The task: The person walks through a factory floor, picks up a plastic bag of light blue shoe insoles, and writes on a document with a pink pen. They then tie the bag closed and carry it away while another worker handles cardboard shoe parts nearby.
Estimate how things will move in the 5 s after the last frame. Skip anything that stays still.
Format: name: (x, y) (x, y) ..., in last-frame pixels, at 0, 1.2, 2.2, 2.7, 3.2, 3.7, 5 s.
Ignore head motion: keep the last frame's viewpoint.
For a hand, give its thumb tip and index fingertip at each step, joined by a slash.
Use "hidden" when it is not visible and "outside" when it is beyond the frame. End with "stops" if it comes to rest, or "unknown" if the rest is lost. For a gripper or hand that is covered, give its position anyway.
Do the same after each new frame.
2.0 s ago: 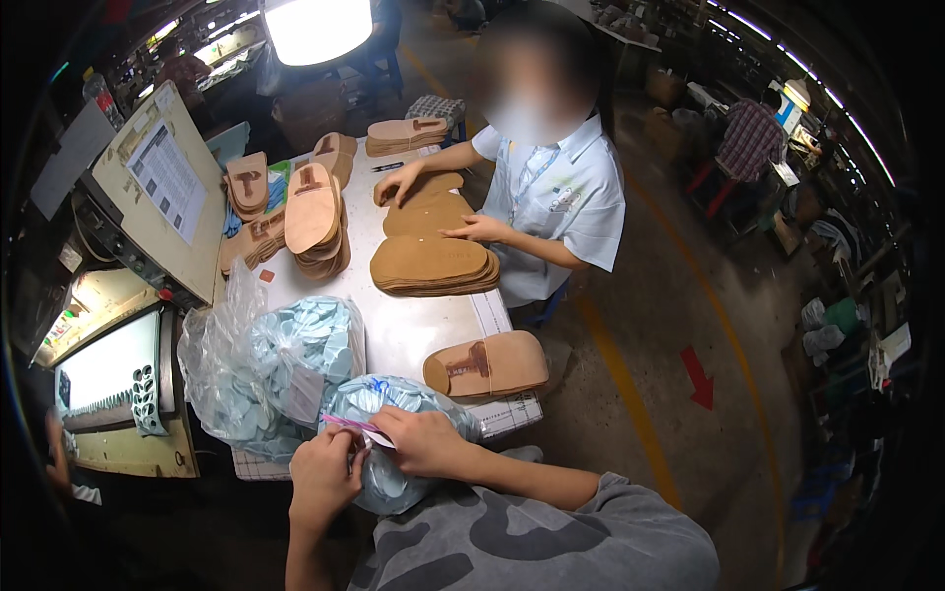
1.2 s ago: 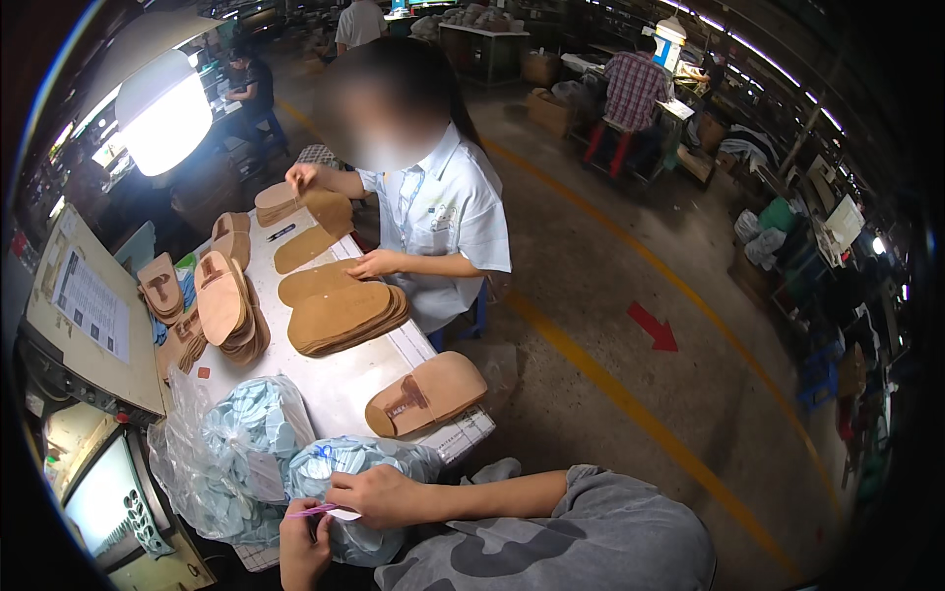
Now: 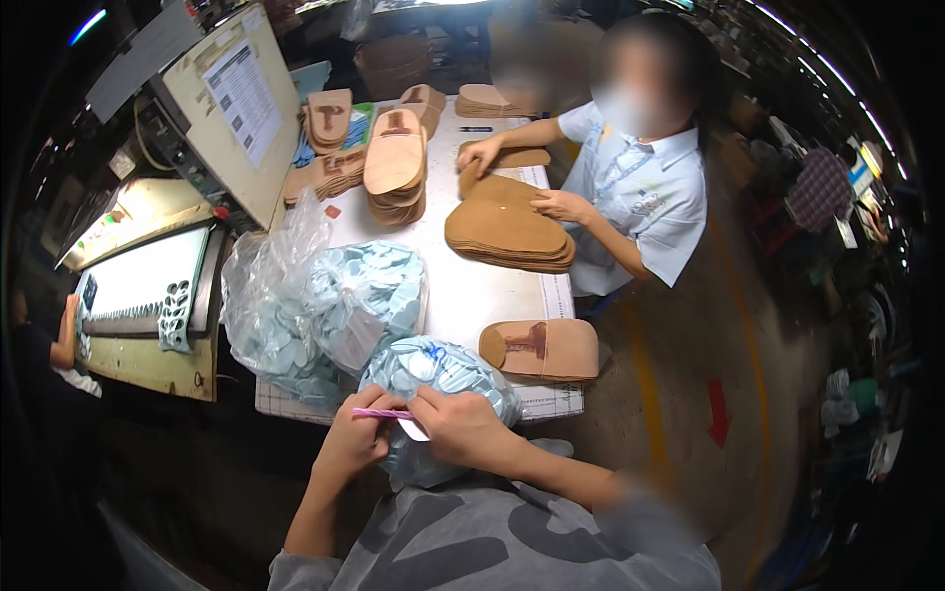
clear bag of light blue insole pieces with blue writing: (437, 402) (431, 406) (425, 409) (418, 410) stops
pink pen: (381, 414) (407, 398) (425, 381) (462, 344) (456, 343) (406, 403) (466, 364)
white paper label: (413, 430) (440, 416) (453, 404) (488, 377) (431, 402) (417, 413) (402, 434)
left hand: (388, 426)/(400, 409) (404, 411)/(400, 403) (417, 415)/(402, 407) (358, 408)/(354, 415) (380, 423)/(363, 428) (341, 437)/(342, 418) (358, 424)/(358, 413)
right hand: (418, 419)/(423, 414) (430, 424)/(428, 409) (442, 420)/(427, 399) (476, 399)/(469, 375) (435, 412)/(428, 386) (432, 419)/(418, 403) (471, 381)/(474, 357)

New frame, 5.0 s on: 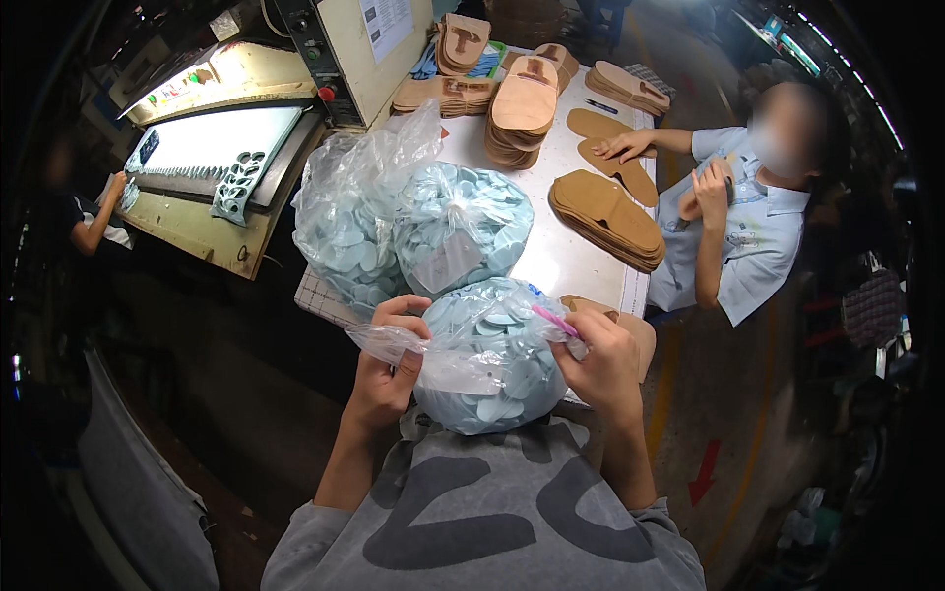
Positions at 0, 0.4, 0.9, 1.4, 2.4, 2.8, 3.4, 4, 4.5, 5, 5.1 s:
clear bag of light blue insole pieces with blue writing: (487, 356) (496, 358) (490, 364) (485, 357) (489, 360) (492, 355) (493, 348) (487, 344) (491, 339) (500, 334) (500, 335)
pink pen: (555, 321) (596, 331) (549, 322) (521, 321) (521, 324) (499, 359) (523, 338) (522, 327) (526, 321) (541, 350) (549, 354)
white paper label: (465, 372) (477, 379) (497, 391) (494, 393) (489, 396) hidden hidden hidden hidden (479, 358) (481, 359)
left hand: (424, 348)/(427, 335) (455, 363)/(457, 335) (501, 365)/(487, 354) (511, 381)/(510, 307) (487, 369)/(486, 300) (495, 371)/(500, 336) (494, 347)/(491, 333) (491, 337)/(495, 322) (492, 312)/(497, 307) (460, 270)/(459, 278) (462, 271)/(462, 281)
right hand: (554, 340)/(565, 316) (571, 329)/(567, 325) (510, 382)/(522, 310) (515, 344)/(510, 338) (511, 347)/(501, 349) (509, 368)/(500, 357) (517, 350)/(522, 325) (508, 348)/(527, 327) (514, 333)/(530, 330) (534, 360)/(547, 363) (541, 363)/(551, 365)

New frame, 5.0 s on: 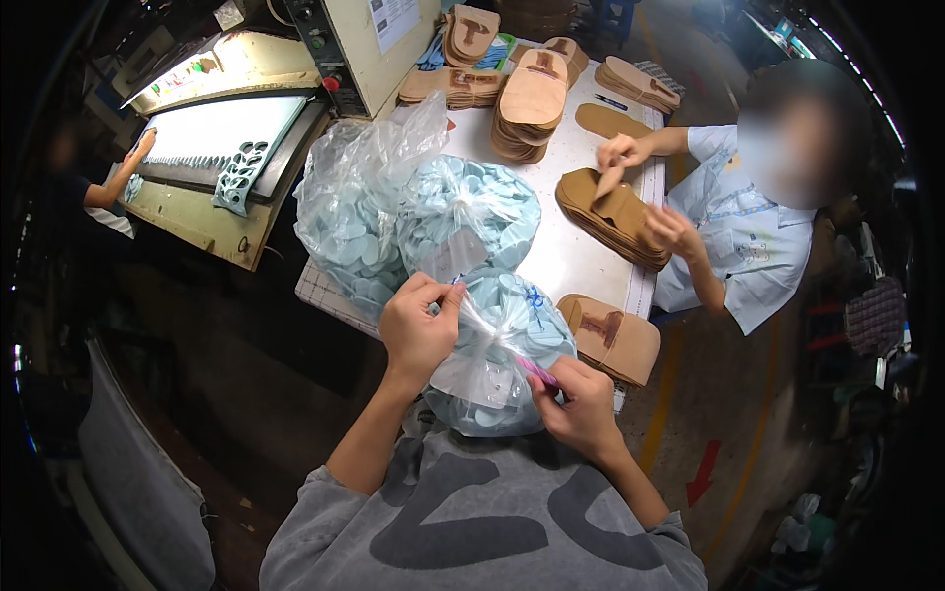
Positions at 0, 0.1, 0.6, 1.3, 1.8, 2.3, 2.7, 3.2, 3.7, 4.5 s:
clear bag of light blue insole pieces with blue writing: (498, 355) (498, 356) (502, 363) (504, 358) (503, 342) (505, 347) (496, 380) (490, 404) (486, 402) (481, 404)
pink pen: (539, 372) (547, 377) (566, 329) (577, 353) (541, 367) (557, 334) (524, 402) (524, 407) (491, 424) (498, 425)
white paper label: (475, 378) (477, 380) (492, 393) (487, 389) hidden hidden hidden (496, 445) (486, 446) (482, 443)
left hand: (458, 286)/(458, 294) (461, 288)/(460, 297) (505, 334)/(498, 361) (469, 352)/(455, 351) (513, 375)/(520, 366) (531, 370)/(537, 339) (509, 405)/(512, 383) (484, 417)/(494, 393) (484, 418)/(484, 400) (486, 409)/(487, 398)
right hand: (531, 383)/(544, 386) (538, 386)/(549, 388) (542, 347)/(536, 366) (569, 362)/(573, 371) (534, 368)/(535, 355) (521, 362)/(520, 352) (505, 416)/(501, 400) (506, 414)/(504, 408) (513, 420)/(496, 406) (506, 421)/(504, 411)

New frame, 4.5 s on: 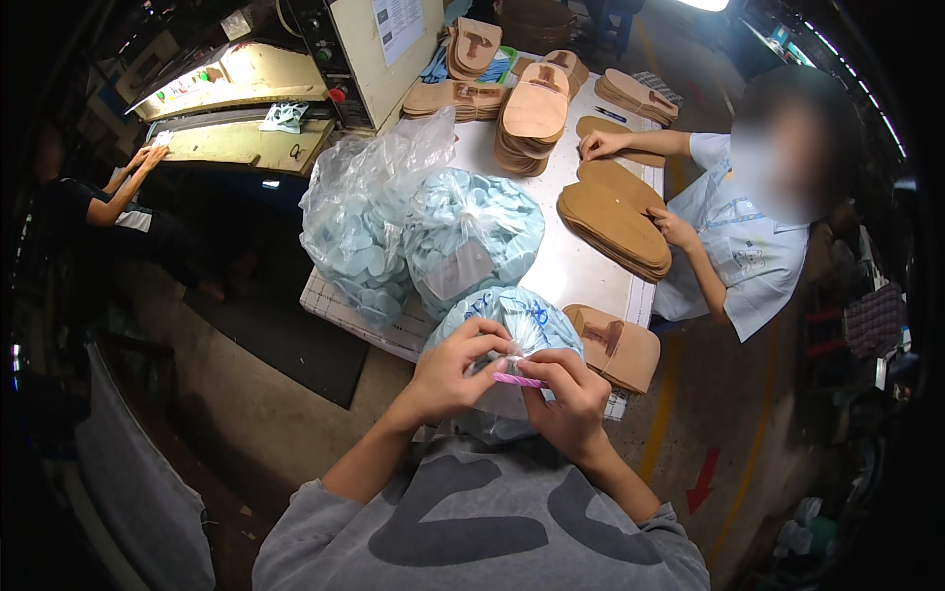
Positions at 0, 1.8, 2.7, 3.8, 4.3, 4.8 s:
clear bag of light blue insole pieces with blue writing: (502, 359) (535, 518) outside outside outside outside
knotted clear bag of light blue insole pieces: (472, 232) (477, 226) outside (677, 582) outside outside
pink pen: (518, 380) (548, 538) outside hidden hidden outside
white paper label: (502, 399) (514, 526) outside outside outside outside
left hand: (507, 364)/(508, 353) (464, 179)/(454, 159) outside/(662, 589) (681, 582)/(685, 573) outside outside
right hand: (527, 377)/(525, 365) (549, 535)/(541, 540) outside outside outside outside

